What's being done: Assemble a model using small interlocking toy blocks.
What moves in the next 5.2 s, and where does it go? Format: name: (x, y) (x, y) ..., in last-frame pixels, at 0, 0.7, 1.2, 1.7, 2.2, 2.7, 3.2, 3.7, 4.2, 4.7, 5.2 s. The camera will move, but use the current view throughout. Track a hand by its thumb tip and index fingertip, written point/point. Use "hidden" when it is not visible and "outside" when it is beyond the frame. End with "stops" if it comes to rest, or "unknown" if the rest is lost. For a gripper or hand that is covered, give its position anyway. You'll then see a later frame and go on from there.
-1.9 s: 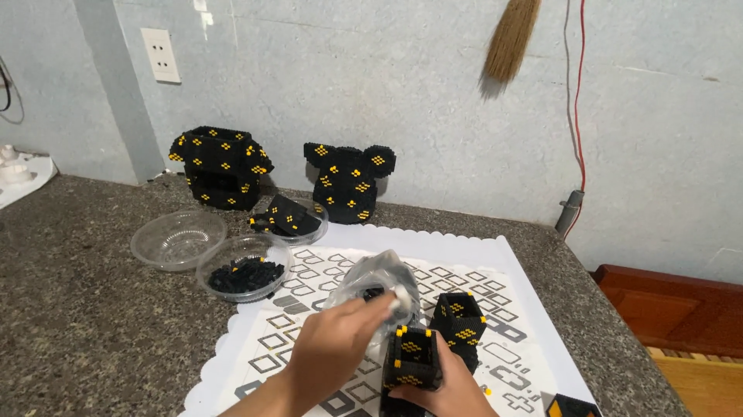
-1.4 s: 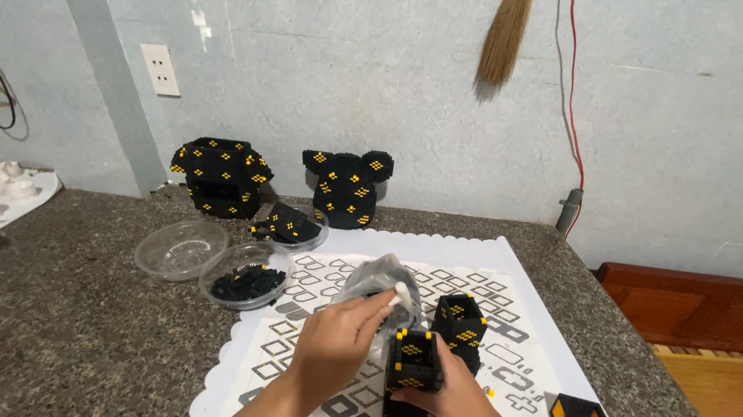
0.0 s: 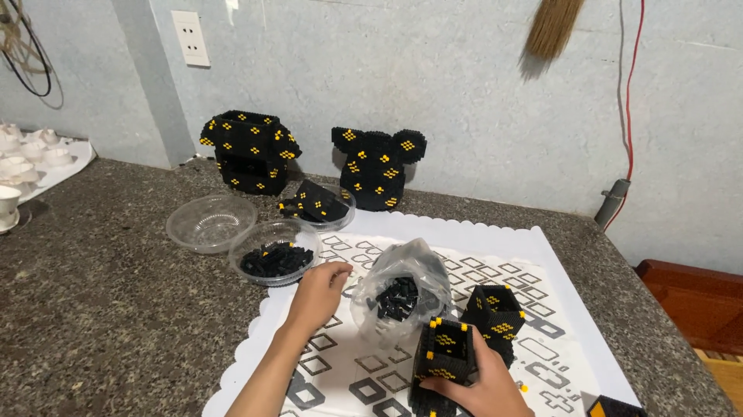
small white plastic hammer: (340, 278) (332, 298) stops
tiny black block: hidden hidden (368, 277) (373, 279) (390, 298) (388, 302) (385, 302) (396, 305) hidden hidden hidden
left hand: (344, 274)/(352, 268) (388, 325)/(395, 303) (370, 283)/(376, 274) (375, 285)/(383, 275) (389, 304)/(396, 291) (387, 312)/(396, 302) (386, 314)/(393, 306) (396, 309)/(398, 306) (399, 326)/(396, 331) (391, 347)/(396, 356) (381, 313)/(408, 290)
right hand: (423, 379)/(437, 332) (424, 381)/(443, 334) (425, 382)/(445, 333) (425, 382)/(445, 334) (426, 381)/(444, 334) (427, 381)/(447, 334) (427, 381)/(447, 332) (425, 383)/(446, 335) (426, 382)/(452, 331) stops

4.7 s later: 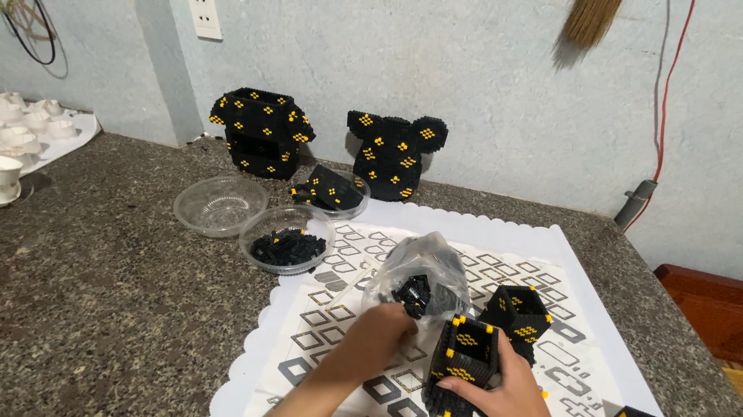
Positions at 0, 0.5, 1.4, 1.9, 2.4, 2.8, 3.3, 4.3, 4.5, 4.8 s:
black and yellow hollow block leg piece: (462, 363) (462, 364) (462, 347) (476, 354) (486, 358) (489, 367) (486, 376) stops
left hand: (402, 341)/(408, 351) (394, 307)/(425, 286) (452, 311)/(461, 312) (461, 332)/(477, 326) (467, 334)/(478, 326) (480, 347)/(488, 334) (485, 348)/(487, 339) (486, 349)/(484, 347) stops
right hand: (441, 379)/(468, 330) (443, 379)/(467, 326) (448, 383)/(482, 338) (467, 383)/(488, 303) (448, 391)/(482, 313) (452, 395)/(485, 324) (443, 401)/(472, 328) (452, 402)/(473, 333) stops

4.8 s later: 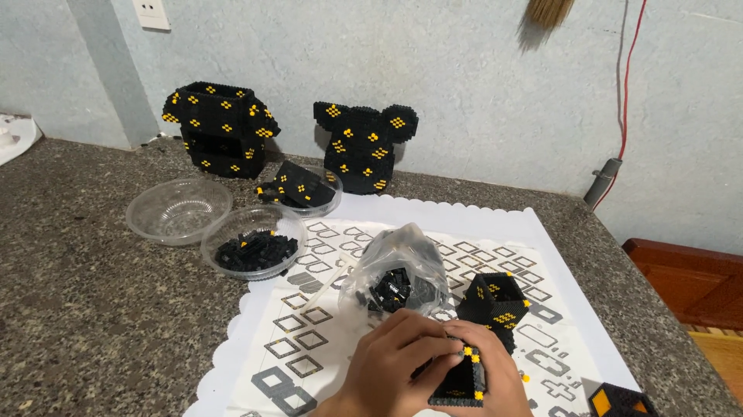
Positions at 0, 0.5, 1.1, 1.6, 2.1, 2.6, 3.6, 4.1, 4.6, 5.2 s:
black and yellow hollow block leg piece: (457, 376) (458, 378) (458, 379) (460, 380) (460, 380) (460, 380) (461, 379) (460, 380) (444, 364) (434, 377)
small white plastic hammer: (322, 291) (322, 291) (322, 291) (322, 291) (322, 291) (322, 291) (322, 291) (322, 291) (322, 291) (329, 274)
left hand: (458, 350)/(456, 346) (459, 352)/(457, 349) (458, 349)/(456, 351) (458, 351)/(456, 355) (460, 355)/(457, 352) (453, 351)/(460, 352) (459, 355)/(454, 358) (450, 357)/(457, 355) (431, 308)/(426, 316) (309, 306)/(322, 295)
right hand: (428, 401)/(449, 329) (437, 406)/(448, 328) (424, 397)/(447, 328) (428, 401)/(448, 329) (427, 403)/(453, 319) (425, 401)/(455, 319) (423, 400)/(450, 325) (423, 403)/(451, 324) (416, 404)/(451, 317) (437, 400)/(439, 318)

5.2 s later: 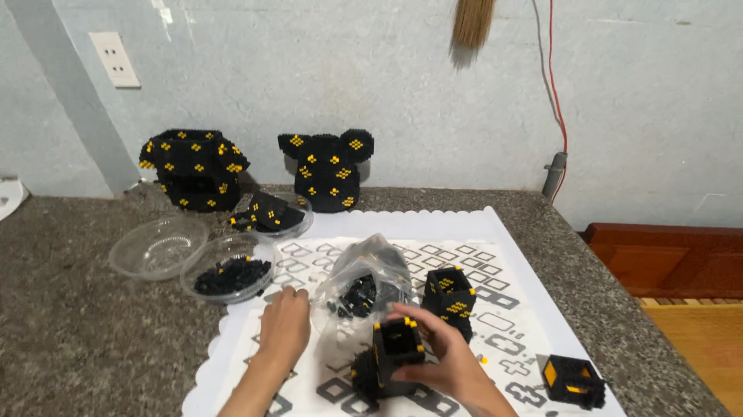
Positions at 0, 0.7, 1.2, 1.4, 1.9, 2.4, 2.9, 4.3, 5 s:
small white plastic hammer: (302, 285) (389, 307) (394, 306) (387, 311) (384, 297) (390, 302) (388, 298) (377, 295) (395, 317)
left hand: (286, 316)/(299, 305) (358, 310)/(385, 303) (360, 334)/(384, 308) (350, 333)/(364, 341) (386, 290)/(355, 312) (361, 332)/(395, 298) (356, 326)/(390, 290) (354, 321)/(380, 286) (358, 336)/(390, 308)
right hand: (394, 379)/(391, 307) (397, 375)/(406, 299) (392, 372)/(405, 296) (391, 368)/(399, 297) (390, 368)/(398, 298) (393, 370)/(396, 303) (395, 370)/(400, 298) stops

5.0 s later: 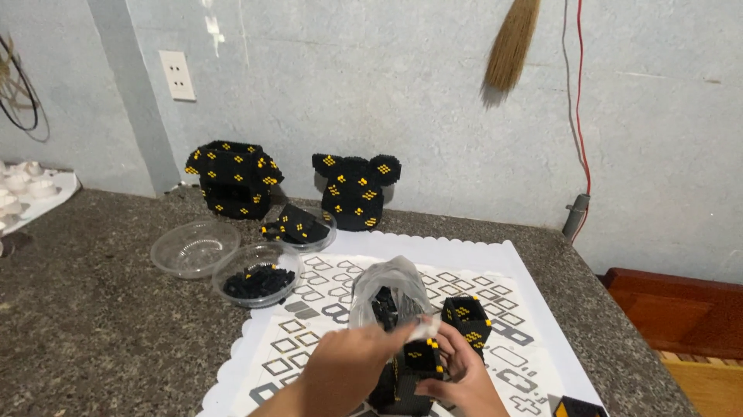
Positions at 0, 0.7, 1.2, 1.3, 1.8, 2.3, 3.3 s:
small white plastic hammer: (420, 330) (417, 334) (330, 280) (343, 281) (332, 304) stops
left hand: (378, 348)/(413, 323) (392, 338)/(416, 328) (330, 296)/(345, 288) (343, 302)/(340, 276) (373, 307)/(391, 299) (405, 329)/(409, 316) (409, 337)/(414, 352)
right hand: (414, 385)/(422, 321) (415, 388)/(423, 322) (427, 365)/(426, 329) (429, 363)/(425, 325) (428, 390)/(435, 325) (417, 364)/(424, 325) (422, 364)/(429, 309)

